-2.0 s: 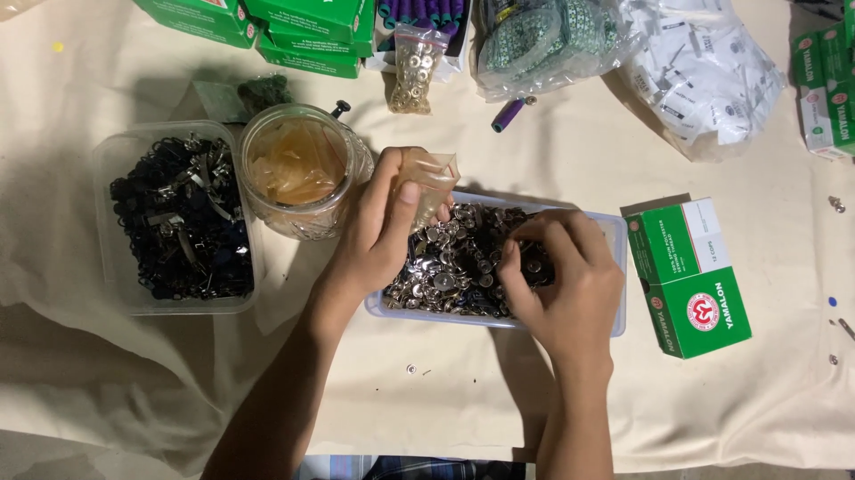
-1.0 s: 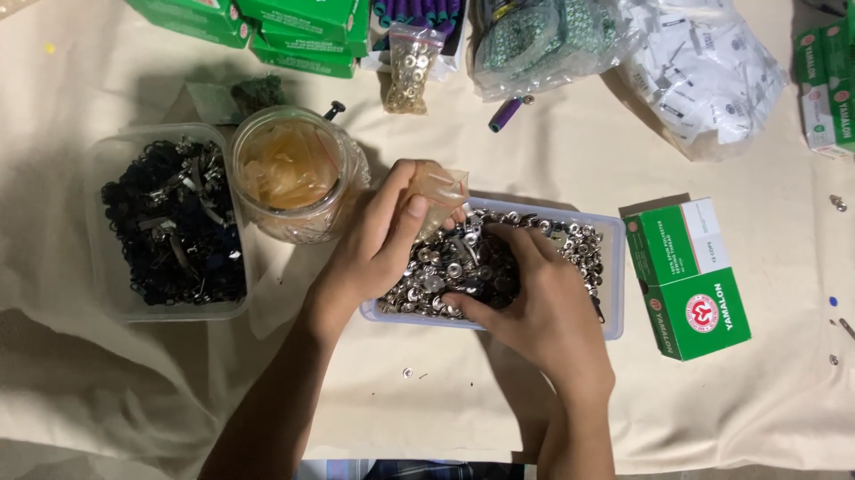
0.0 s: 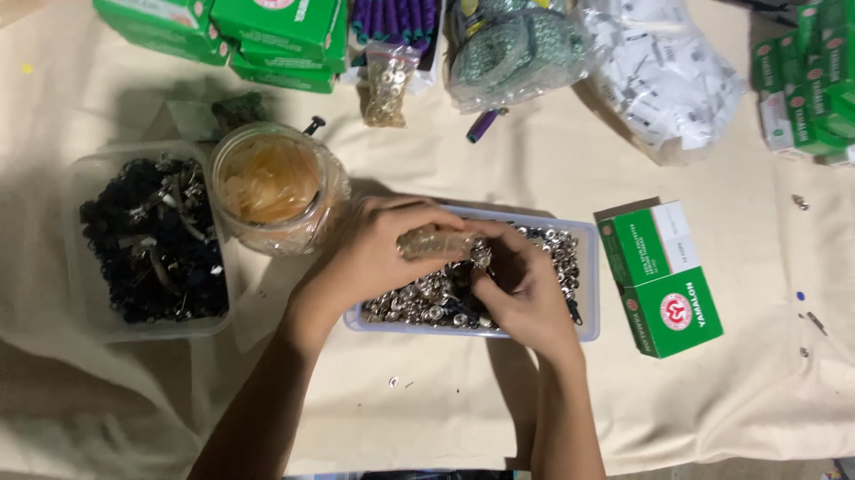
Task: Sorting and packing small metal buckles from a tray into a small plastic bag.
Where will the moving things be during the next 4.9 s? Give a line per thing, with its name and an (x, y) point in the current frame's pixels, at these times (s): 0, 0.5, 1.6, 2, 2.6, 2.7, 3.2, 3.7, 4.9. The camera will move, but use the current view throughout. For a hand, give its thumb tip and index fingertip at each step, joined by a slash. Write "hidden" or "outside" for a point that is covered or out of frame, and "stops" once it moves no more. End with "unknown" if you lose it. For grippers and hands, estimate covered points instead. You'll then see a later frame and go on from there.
small clear plastic bag: (436, 244) (432, 246) (422, 233) (421, 231) (418, 232) (417, 230) (423, 224) (432, 230) (427, 242)
left hand: (460, 262)/(467, 229) (455, 261)/(462, 232) (448, 237)/(459, 219) (456, 246)/(448, 219) (450, 236)/(454, 223) (450, 234)/(454, 222) (428, 230)/(451, 208) (449, 239)/(464, 221) (445, 252)/(460, 232)
right hand: (475, 270)/(461, 222) (472, 258)/(464, 232) (461, 272)/(457, 244) (433, 289)/(437, 258) (468, 258)/(449, 244) (473, 258)/(449, 240) (508, 268)/(492, 246) (498, 262)/(478, 248) (477, 281)/(465, 245)

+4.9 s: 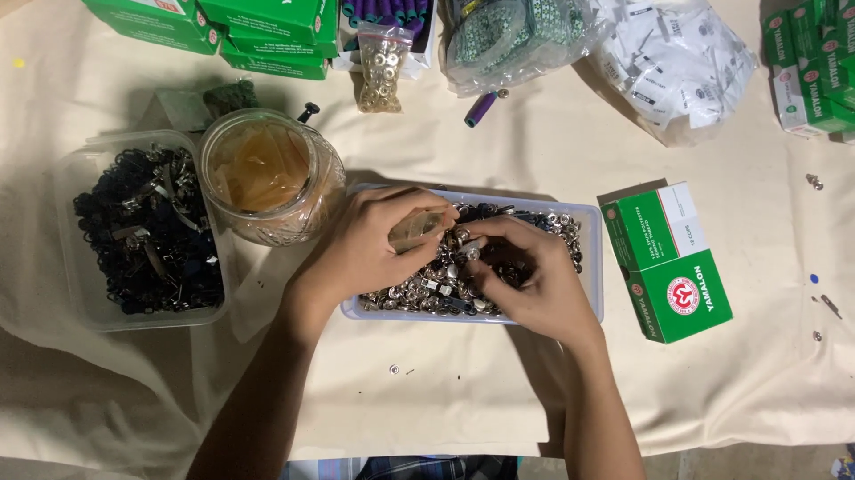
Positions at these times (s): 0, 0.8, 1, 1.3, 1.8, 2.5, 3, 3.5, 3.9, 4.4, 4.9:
small clear plastic bag: (421, 227) (429, 237) (433, 225) (454, 215) (448, 202) (439, 237) (448, 242) (448, 230) (442, 211) (452, 222) (451, 240)
left hand: (439, 237)/(455, 216) (460, 279)/(454, 229) (461, 243)/(458, 223) (477, 225)/(468, 222) (447, 237)/(465, 196) (453, 261)/(471, 221) (465, 258)/(483, 223) (459, 246)/(475, 213) (443, 221)/(464, 195) (452, 228)/(471, 202) (464, 253)/(478, 222)
right hand: (473, 266)/(460, 230) (471, 249)/(462, 227) (473, 240)/(459, 224) (476, 250)/(465, 243) (498, 257)/(486, 247) (472, 302)/(479, 261) (498, 250)/(487, 243) (485, 270)/(496, 260) (515, 245)/(511, 244) (505, 245)/(486, 240) (473, 288)/(470, 239)

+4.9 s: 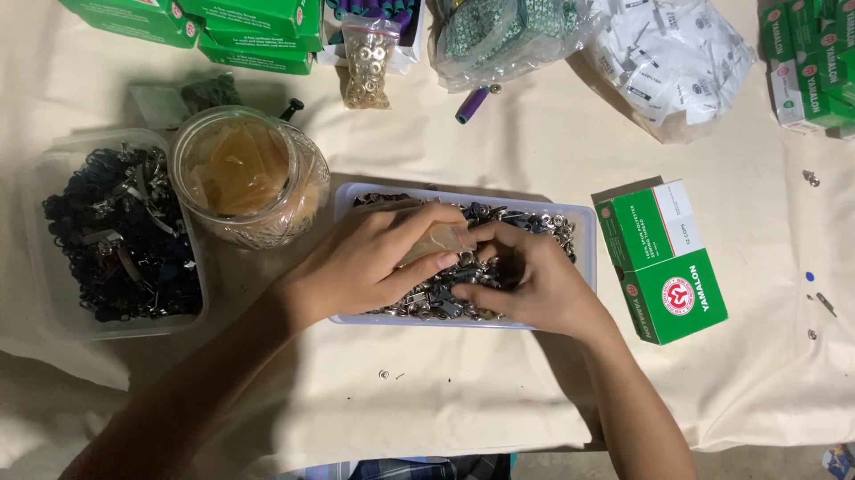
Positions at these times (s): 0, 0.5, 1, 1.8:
small clear plastic bag: (437, 243) (435, 277) (434, 278) (426, 265)
left hand: (450, 257)/(465, 224) (451, 305)/(458, 263) (450, 288)/(453, 268) (441, 270)/(452, 257)
right hand: (462, 292)/(459, 240) (483, 293)/(457, 239) (480, 280)/(453, 235) (469, 279)/(459, 236)

